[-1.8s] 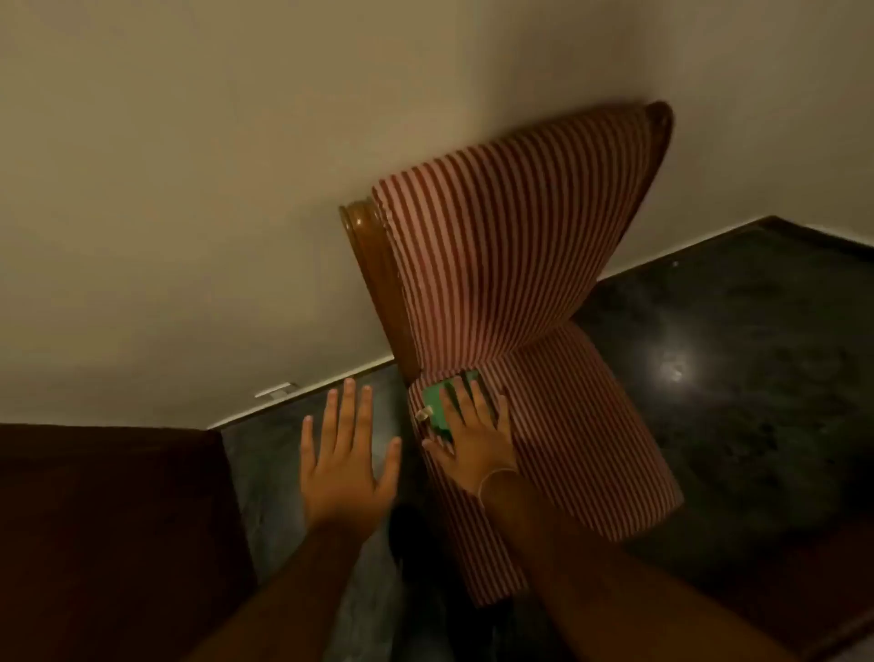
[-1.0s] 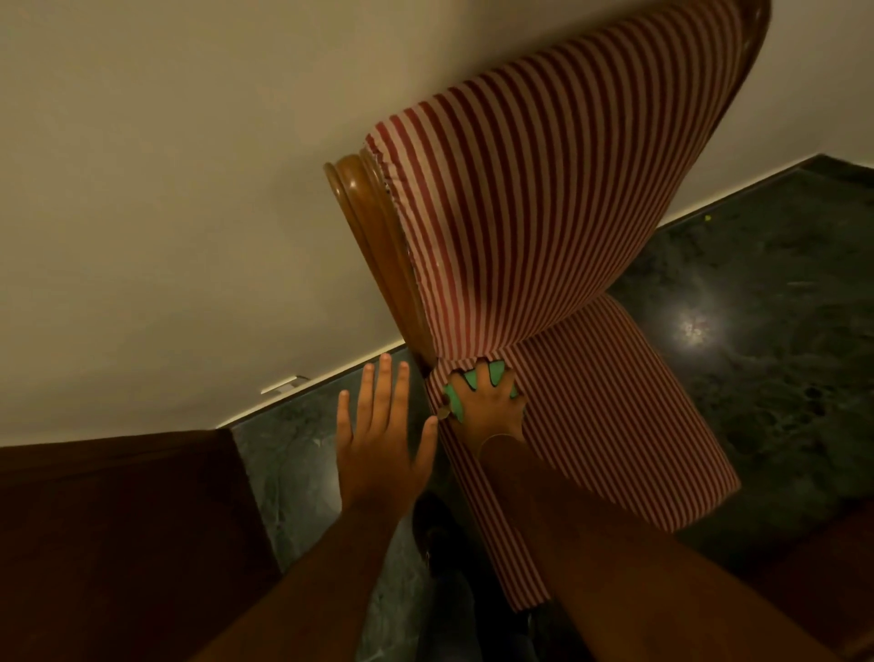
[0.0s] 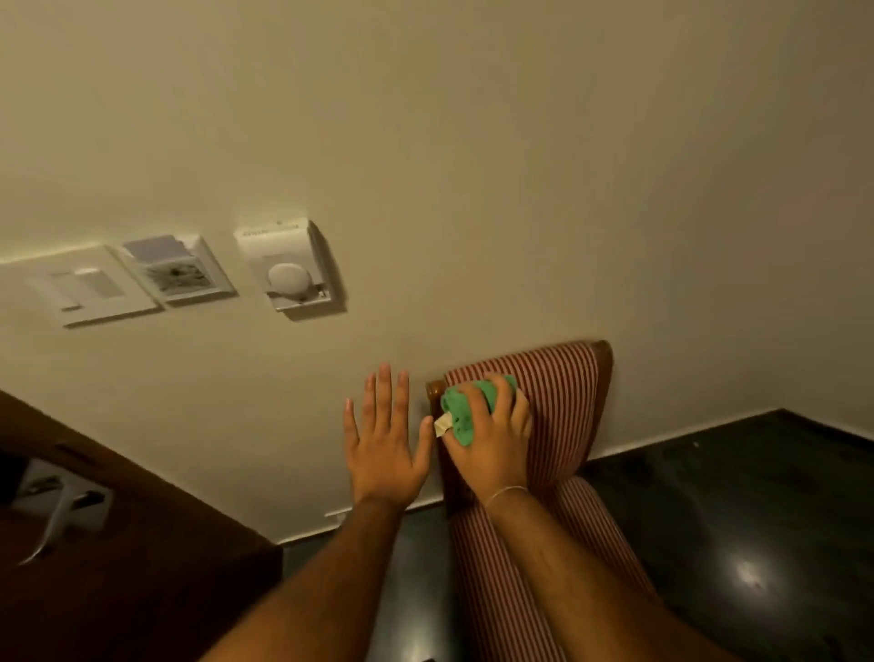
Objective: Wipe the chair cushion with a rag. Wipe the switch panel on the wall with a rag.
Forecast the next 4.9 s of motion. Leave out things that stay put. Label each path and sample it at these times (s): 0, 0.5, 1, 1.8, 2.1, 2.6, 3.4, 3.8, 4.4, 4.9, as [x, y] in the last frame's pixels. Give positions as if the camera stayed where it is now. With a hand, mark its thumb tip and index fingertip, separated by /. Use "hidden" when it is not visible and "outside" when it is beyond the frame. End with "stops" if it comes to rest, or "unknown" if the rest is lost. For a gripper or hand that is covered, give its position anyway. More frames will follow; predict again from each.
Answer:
green rag: [477, 407] [387, 310] [176, 314] [178, 294] [192, 289] [186, 285] [216, 307] [204, 303] [211, 293] [210, 289]
left hand: [422, 417]/[391, 371] [278, 331]/[211, 258] [29, 201]/outside outside outside outside outside outside outside outside
right hand: [442, 431]/[461, 394] [337, 354]/[361, 287] [135, 355]/[159, 267] [144, 327]/[175, 277] [172, 323]/[181, 270] [180, 292]/[185, 256] [204, 319]/[212, 298] [192, 312]/[204, 292] [201, 307]/[207, 282] [192, 311]/[200, 275]

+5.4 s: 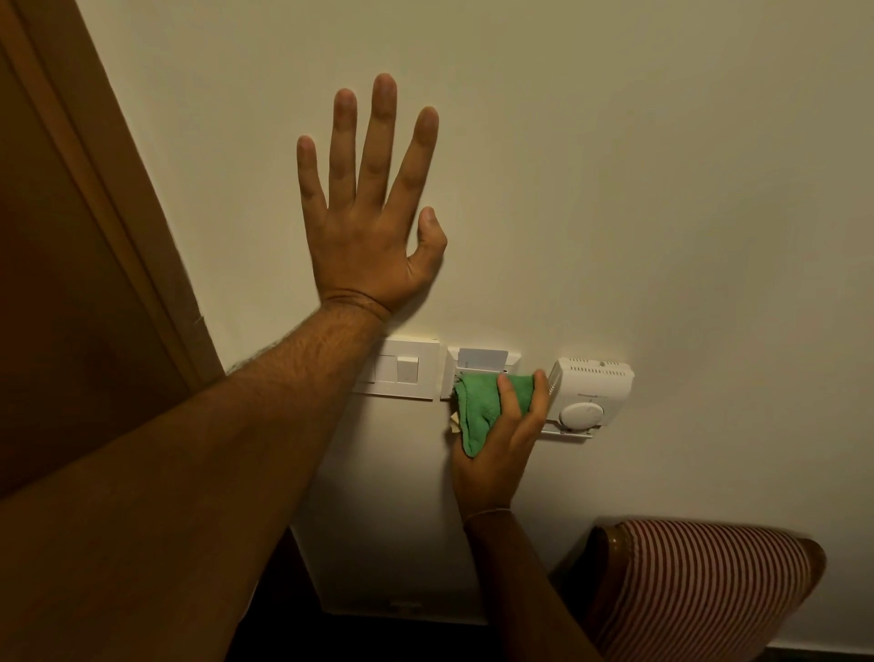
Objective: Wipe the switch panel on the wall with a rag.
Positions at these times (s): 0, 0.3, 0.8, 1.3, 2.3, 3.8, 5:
green rag: [490, 405] [485, 393] [476, 396] [483, 385] [453, 365] [452, 392] [467, 402]
right hand: [457, 414]/[501, 373] [461, 385]/[509, 345] [443, 402]/[496, 348] [452, 384]/[506, 337] [421, 366]/[468, 315] [423, 386]/[468, 347] [440, 396]/[488, 358]

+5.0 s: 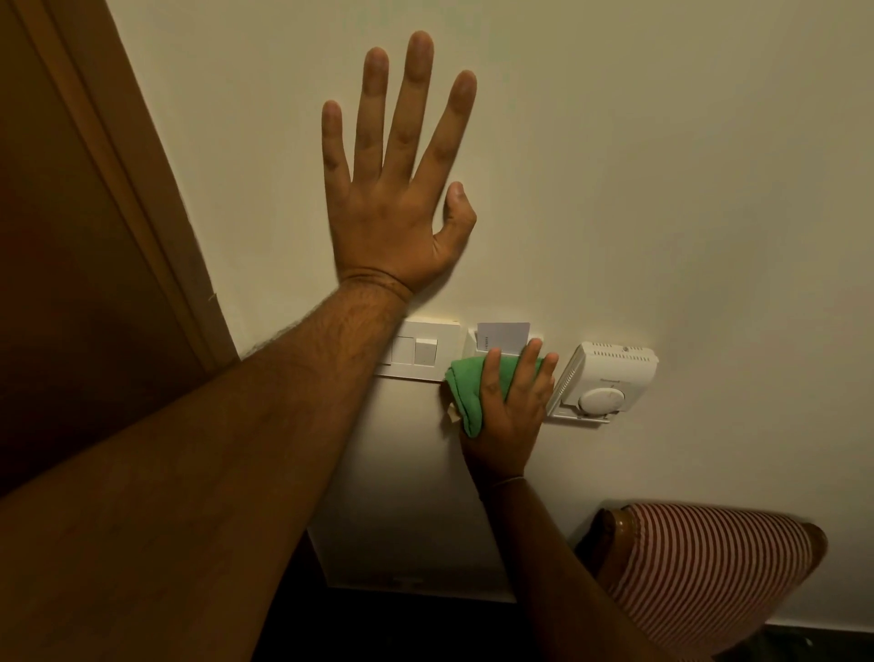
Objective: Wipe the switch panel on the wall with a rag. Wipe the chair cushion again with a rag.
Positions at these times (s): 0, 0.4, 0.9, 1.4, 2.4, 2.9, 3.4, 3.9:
green rag: [486, 386] [496, 397] [464, 387] [561, 398] outside outside outside outside
left hand: [444, 182]/[429, 69] [447, 178]/[438, 70] [442, 174]/[425, 73] [446, 178]/[441, 72] [783, 581]/[796, 495] [696, 647]/[682, 581] outside/[606, 641] outside/[568, 635]
right hand: [458, 379]/[510, 342] [468, 390]/[518, 353] [444, 388]/[479, 344] [528, 391]/[591, 352] outside outside/[772, 624] outside outside/[601, 660]

